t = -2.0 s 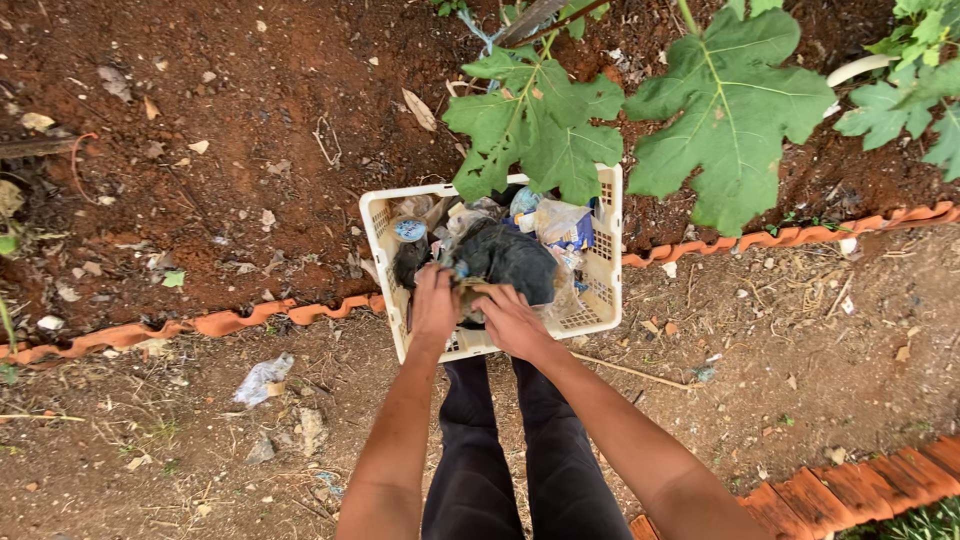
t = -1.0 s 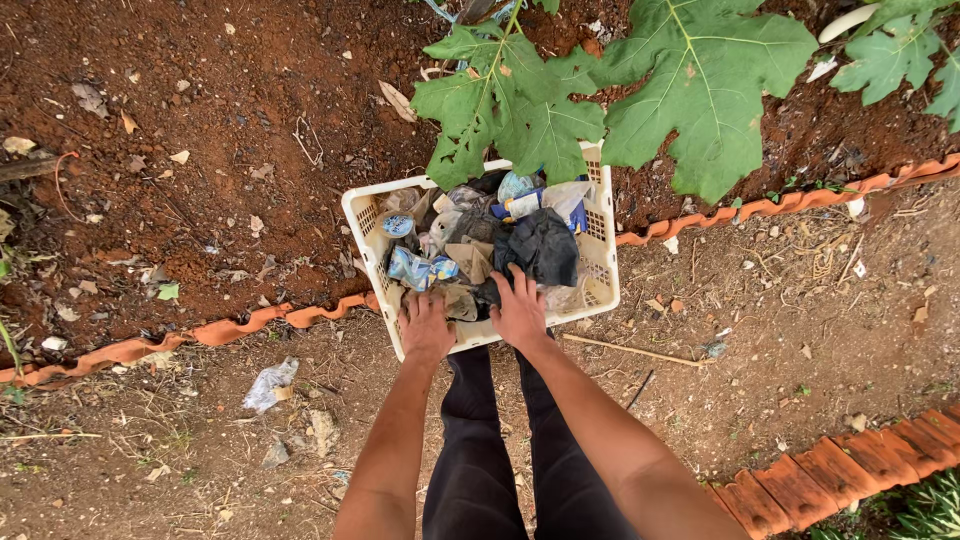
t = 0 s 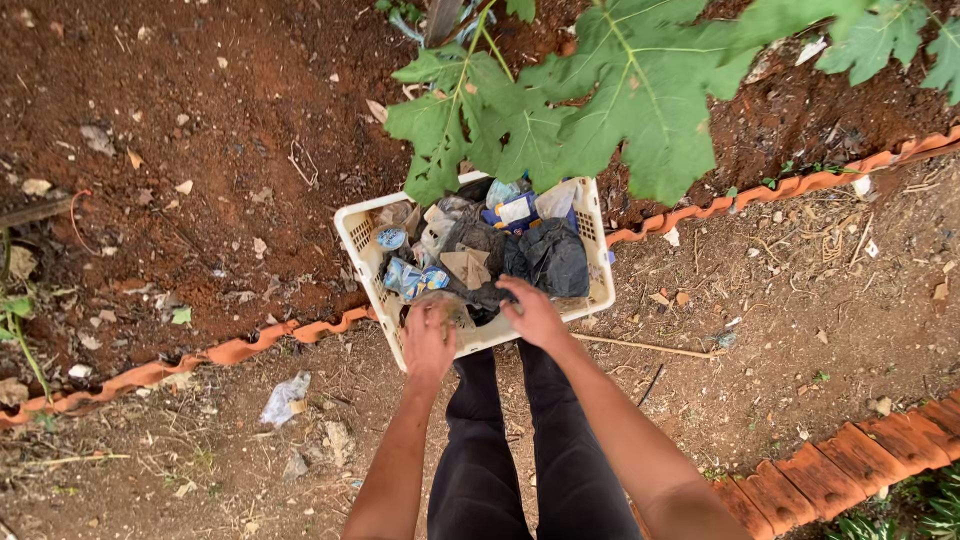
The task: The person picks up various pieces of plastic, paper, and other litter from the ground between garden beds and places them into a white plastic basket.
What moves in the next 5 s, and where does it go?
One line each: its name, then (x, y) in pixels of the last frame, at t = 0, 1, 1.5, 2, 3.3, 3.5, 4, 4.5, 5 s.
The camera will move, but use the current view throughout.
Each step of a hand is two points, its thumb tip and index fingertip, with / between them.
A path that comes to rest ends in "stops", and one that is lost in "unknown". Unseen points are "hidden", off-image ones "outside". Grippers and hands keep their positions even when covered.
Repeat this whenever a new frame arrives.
white plastic basket: (477, 270) (482, 305) (542, 402) (620, 450) (718, 507) (708, 523) outside outside outside
black plastic bag: (550, 258) (519, 309) (538, 350) (575, 347) (648, 374) (645, 378) (541, 481) outside outside
crumpled brown plastic bag: (439, 310) (400, 359) (401, 419) (409, 423) (515, 484) (519, 496) outside outside outside
left hand: (450, 329)/(442, 301) (355, 348)/(347, 347) (336, 380)/(326, 393) (358, 380)/(344, 392) (460, 485)/(451, 486) (460, 512)/(449, 507) outside outside outside
right hand: (504, 303)/(499, 285) (561, 290)/(560, 288) (583, 306)/(582, 309) (599, 293)/(592, 288) (663, 307)/(649, 305) (659, 302)/(646, 300) (533, 370)/(528, 360) (375, 502)/(378, 474) outside

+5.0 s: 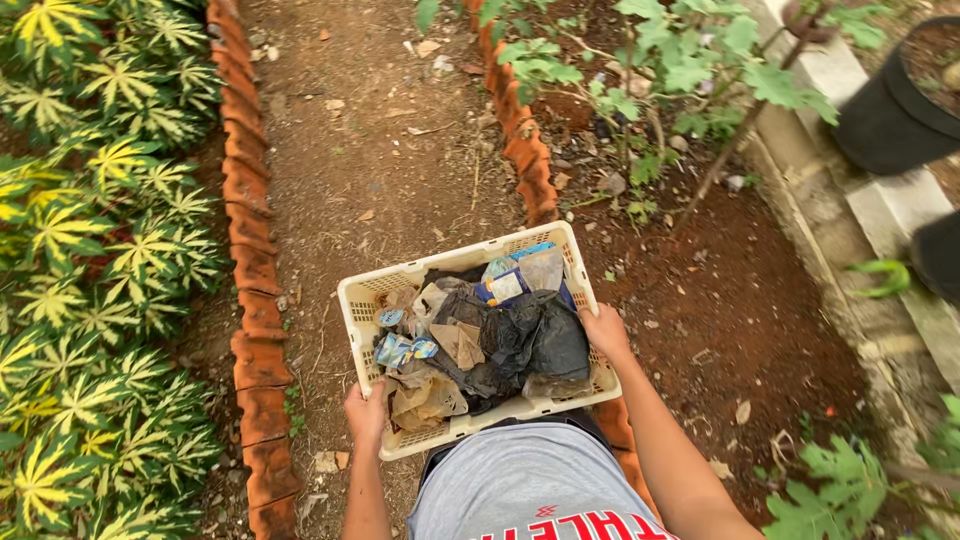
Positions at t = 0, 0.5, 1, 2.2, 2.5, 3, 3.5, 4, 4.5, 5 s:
white plastic basket: (477, 342) (459, 267) (459, 207) (356, 88) (347, 55) (318, 2) outside outside outside outside
black plastic bag: (540, 341) (507, 261) (501, 196) (395, 79) (385, 49) outside outside outside outside outside
crumpled brown plastic bag: (425, 401) (416, 324) (421, 258) (320, 127) (311, 92) (278, 31) (259, 2) outside outside outside
left hand: (382, 381)/(382, 381) (376, 309)/(374, 317) (382, 244)/(381, 251) (282, 112)/(285, 127) (274, 78)/(276, 92) (241, 14)/(242, 29) outside/(230, 1) outside outside outside
right hand: (581, 309)/(585, 310) (541, 229)/(545, 235) (532, 169)/(534, 180) (423, 56)/(428, 66) (411, 26)/(416, 37) outside outside outside outside outside

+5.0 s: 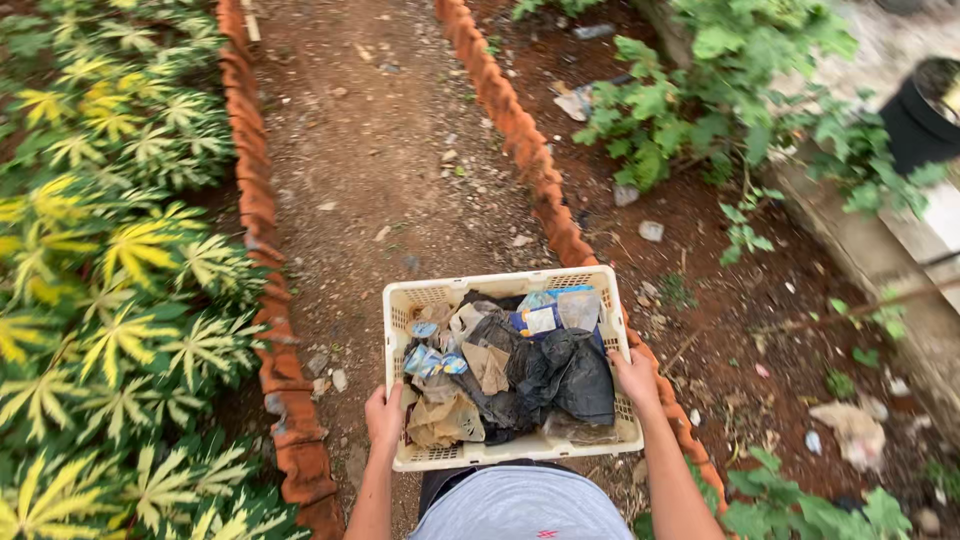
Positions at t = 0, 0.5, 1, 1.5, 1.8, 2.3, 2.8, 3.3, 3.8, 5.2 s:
white plastic basket: (509, 369) (544, 315) (576, 315) (624, 306) (671, 289) (691, 281) (676, 296) (686, 298) (684, 292) (709, 277)
black plastic bag: (567, 376) (583, 350) (586, 359) (638, 354) (699, 332) (721, 313) (701, 323) (709, 326) (707, 322) (719, 313)
crumpled brown plastic bag: (444, 418) (468, 317) (511, 277) (561, 266) (602, 258) (629, 256) (627, 278) (636, 282) (636, 278) (661, 256)
left hand: (398, 382)/(398, 401) (456, 265)/(446, 278) (528, 228)/(516, 236) (580, 216)/(572, 225) (612, 211)/(603, 220) (644, 212)/(634, 217) (644, 242)/(633, 247) (640, 254)/(632, 254) (640, 253)/(636, 243) (655, 203)/(658, 200)
right hand: (608, 346)/(608, 354) (640, 355)/(635, 365) (631, 398)/(627, 412) (683, 405)/(676, 416) (756, 372)/(747, 386) (754, 352)/(752, 365) (715, 363)/(716, 374) (726, 356)/(727, 366) (714, 355)/(729, 372) (675, 200)/(677, 198)

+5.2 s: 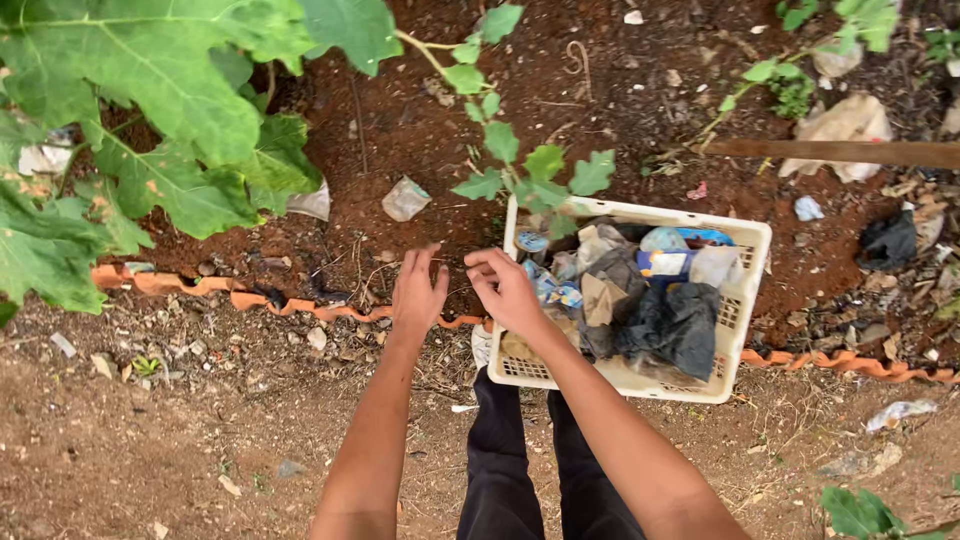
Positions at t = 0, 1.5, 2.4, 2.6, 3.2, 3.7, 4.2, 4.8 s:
clear plastic cup with teal label: (405, 199) (456, 266) (620, 303) stops
left hand: (442, 270)/(435, 247) (462, 299)/(451, 257) (629, 368)/(637, 343) (668, 374)/(675, 349) (681, 353)/(686, 326) (707, 320)/(706, 294) (767, 318)/(768, 298) (752, 305)/(753, 277)
right hand: (474, 276)/(469, 262) (443, 283)/(461, 234) (670, 378)/(694, 328) (704, 389)/(727, 345) (672, 370)/(684, 331) (718, 325)/(719, 300) (756, 307)/(757, 288) (763, 278)/(773, 252)

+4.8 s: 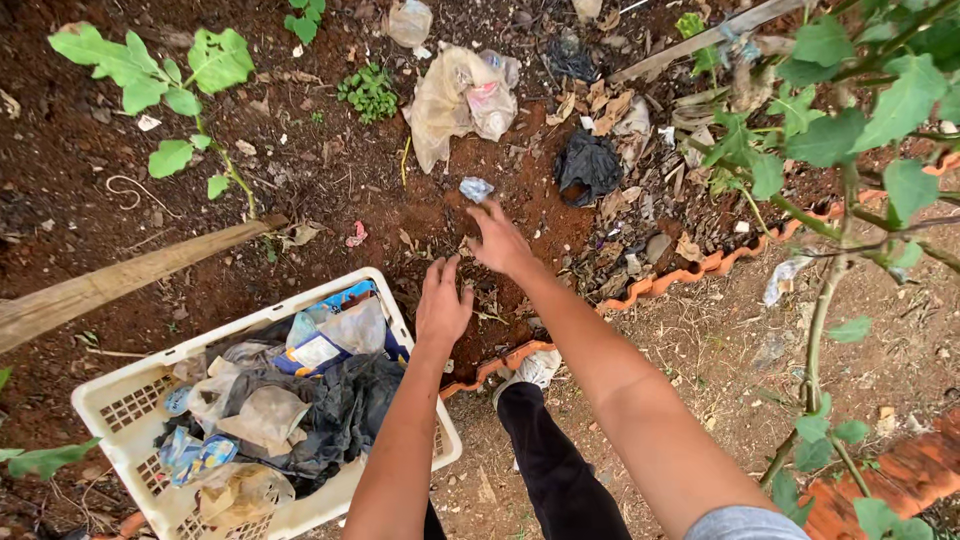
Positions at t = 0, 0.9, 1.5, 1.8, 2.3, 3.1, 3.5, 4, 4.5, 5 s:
small pale blue wrapper: (475, 189) (469, 254) (356, 372) hidden hidden hidden hidden hidden hidden hidden
left hand: (467, 288)/(453, 255) (461, 295)/(446, 264) (340, 426)/(320, 397) outside outside outside outside outside outside outside
right hand: (472, 245)/(469, 209) (463, 297)/(465, 259) (368, 424)/(362, 374) outside/(384, 534) outside outside outside outside outside outside

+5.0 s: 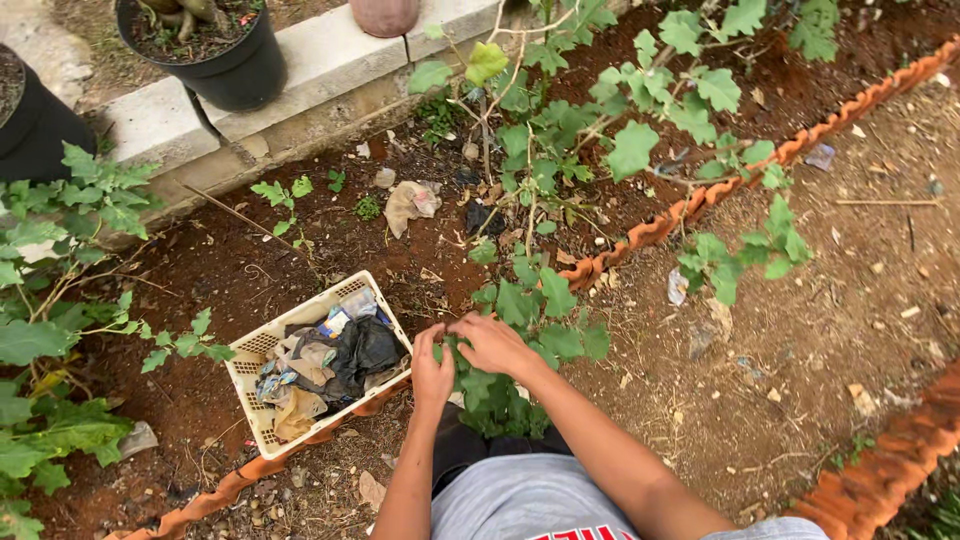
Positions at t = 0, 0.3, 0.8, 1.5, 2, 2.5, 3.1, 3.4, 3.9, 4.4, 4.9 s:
left hand: (445, 343)/(441, 325) (466, 341)/(463, 325) (466, 338)/(462, 315) (443, 319)/(435, 296) (432, 312)/(420, 293) (423, 298)/(413, 283) (422, 286)/(416, 273) (424, 284)/(419, 274) (415, 290)/(414, 275) (392, 276)/(389, 264) (420, 261)/(414, 248)
right hand: (462, 348)/(452, 328) (483, 357)/(478, 330) (522, 369)/(513, 328) (483, 355)/(478, 322) (453, 322)/(447, 291) (436, 312)/(435, 289) (427, 273)/(433, 255) (437, 281)/(444, 263) (425, 296)/(434, 282) (413, 270)/(418, 255) (438, 247)/(440, 231)

